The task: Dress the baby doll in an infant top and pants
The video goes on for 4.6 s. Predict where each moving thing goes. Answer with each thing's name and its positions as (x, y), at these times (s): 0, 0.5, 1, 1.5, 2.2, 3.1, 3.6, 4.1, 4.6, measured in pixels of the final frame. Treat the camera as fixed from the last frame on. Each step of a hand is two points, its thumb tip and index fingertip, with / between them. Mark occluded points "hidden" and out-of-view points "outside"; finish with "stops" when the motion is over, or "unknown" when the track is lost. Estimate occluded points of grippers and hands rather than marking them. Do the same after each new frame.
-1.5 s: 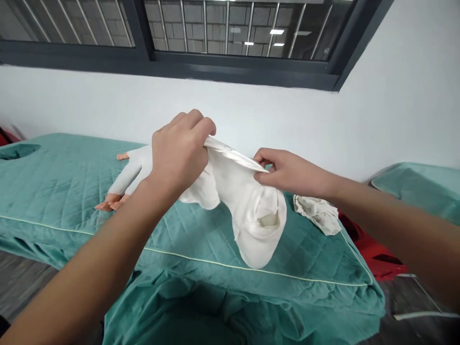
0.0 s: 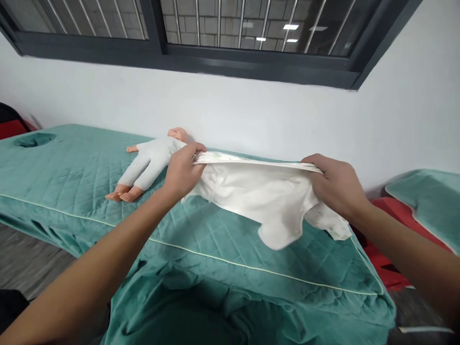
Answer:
white printed infant top: (255, 192) (243, 205) (237, 211) (242, 197) (244, 194) (244, 190) (244, 192) (240, 198) (239, 188)
left hand: (203, 157)/(206, 152) (209, 173)/(204, 167) (224, 189)/(220, 183) (230, 179)/(225, 167) (233, 173)/(226, 167) (231, 170)/(226, 162) (232, 172)/(226, 167) (237, 181)/(231, 173) (234, 209)/(234, 197)
right hand: (313, 172)/(298, 169) (282, 181)/(277, 176) (244, 194)/(252, 188) (252, 182)/(260, 175) (251, 179)/(260, 174) (255, 178)/(259, 173) (254, 179)/(258, 175) (241, 183)/(245, 176) (250, 211)/(251, 199)

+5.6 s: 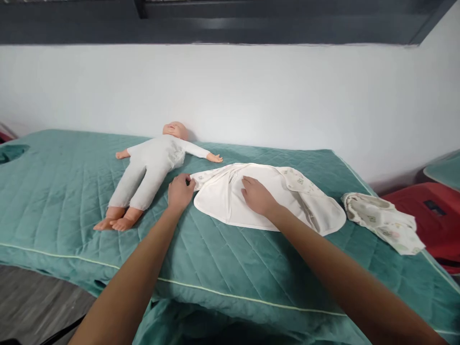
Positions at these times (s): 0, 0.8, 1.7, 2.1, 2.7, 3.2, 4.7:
white printed infant top: (267, 188) (277, 196) (281, 193) (281, 195) (283, 193) (284, 193) (288, 195)
left hand: (193, 180)/(192, 181) (202, 176)/(203, 173) (218, 188)/(217, 180) (201, 180)/(192, 169) (188, 175)/(194, 171) (196, 173)/(196, 168) (246, 222)/(250, 218)
right hand: (245, 188)/(242, 180) (235, 181)/(242, 171) (242, 174)/(244, 166) (251, 180)/(245, 173) (259, 178)/(253, 171) stops

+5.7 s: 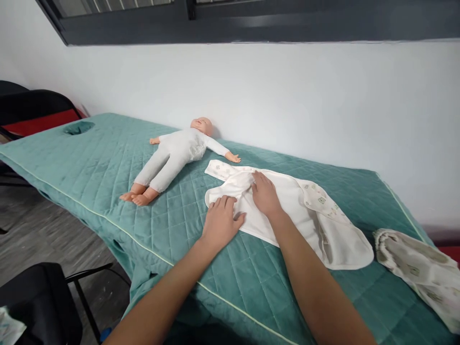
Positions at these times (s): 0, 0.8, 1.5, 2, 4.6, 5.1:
white printed infant top: (289, 209) (292, 209) (284, 214) (275, 196) (267, 199) (271, 201)
left hand: (241, 211)/(237, 204) (234, 208)/(231, 212) (244, 216)/(244, 218) (308, 208)/(310, 202) (316, 198)/(313, 203) unknown
right hand: (256, 184)/(252, 174) (245, 189)/(254, 169) (327, 193)/(321, 192) (324, 220)/(330, 223) (331, 196)/(331, 193) (326, 192)/(323, 192)

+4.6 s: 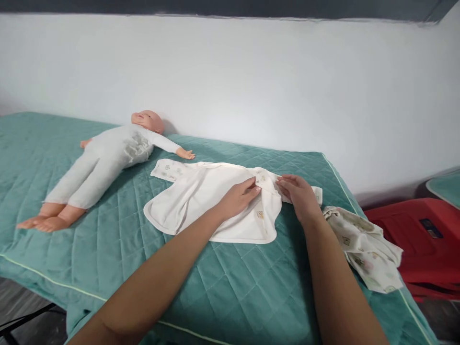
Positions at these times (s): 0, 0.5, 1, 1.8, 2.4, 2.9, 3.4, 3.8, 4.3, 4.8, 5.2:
white printed infant top: (219, 194) (222, 196) (221, 195) (223, 195) (223, 195) (225, 194) (225, 196) (230, 199) (230, 199) (230, 199) (237, 205)
right hand: (279, 181)/(281, 178) (271, 178)/(271, 178) (271, 187)/(273, 186) (278, 185)/(276, 179) (297, 184)/(296, 184) (262, 184)/(268, 169) (276, 195)/(273, 171) (274, 187)/(269, 171) (279, 187)/(270, 173) (279, 190)/(269, 175) (250, 195)/(244, 181)

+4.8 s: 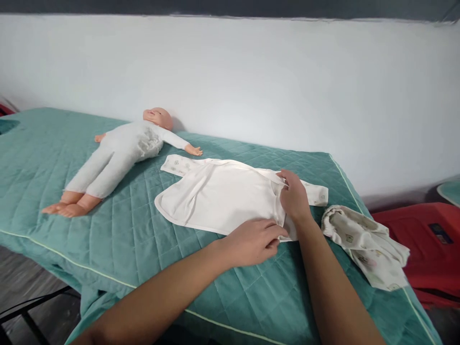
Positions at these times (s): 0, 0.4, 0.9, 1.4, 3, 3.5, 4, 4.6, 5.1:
white printed infant top: (236, 196) (242, 201) (235, 198) (238, 197) (186, 189) (186, 189) (186, 189) (202, 200) (213, 198)
baby doll: (126, 143) (126, 143) (126, 143) (126, 143) (137, 139) (204, 148) (239, 177) (253, 183) (263, 180)
left hand: (276, 239)/(286, 238) (235, 196)/(240, 189) (219, 171)/(216, 163) (222, 173)/(219, 162) (112, 138)/(125, 149) (163, 146)/(185, 148) (226, 184)/(230, 183) (202, 178)/(205, 175) (202, 164)/(205, 165)
right hand: (285, 188)/(276, 172) (257, 190)/(251, 177) (242, 177)/(261, 170) (250, 175)/(267, 166) unknown

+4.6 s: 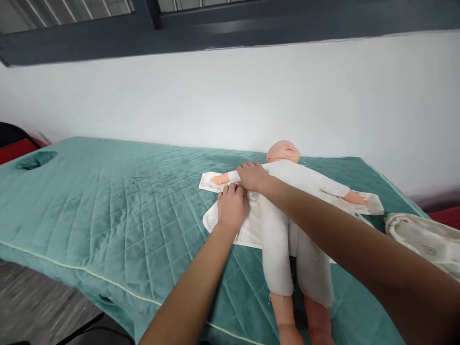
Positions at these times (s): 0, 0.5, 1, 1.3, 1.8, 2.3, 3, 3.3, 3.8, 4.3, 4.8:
white printed infant top: (250, 218) (259, 216) (259, 216) (256, 216) (254, 219) (248, 214) (248, 218) (236, 185) (256, 181) (265, 195) (260, 181)
baby doll: (293, 196) (309, 193) (313, 192) (312, 190) (311, 196) (303, 201) (300, 197) (289, 197) (293, 204) (287, 200) (289, 199)
left hand: (242, 195)/(243, 191) (239, 181)/(240, 181) (229, 182)/(232, 177) (230, 181)/(232, 175) (240, 183)/(244, 179) (236, 191)/(232, 190) (259, 171)/(257, 172) (274, 161)/(272, 167) (305, 186)/(300, 180) (279, 243)/(280, 238) (300, 211)/(300, 191)
right hand: (240, 179)/(238, 173) (248, 179)/(254, 173) (247, 183)/(258, 183) (248, 186)/(258, 183) (247, 181)/(252, 173) (329, 174)/(326, 171) (328, 182)/(321, 182) (308, 189)/(303, 177) (303, 191)/(302, 178) stops

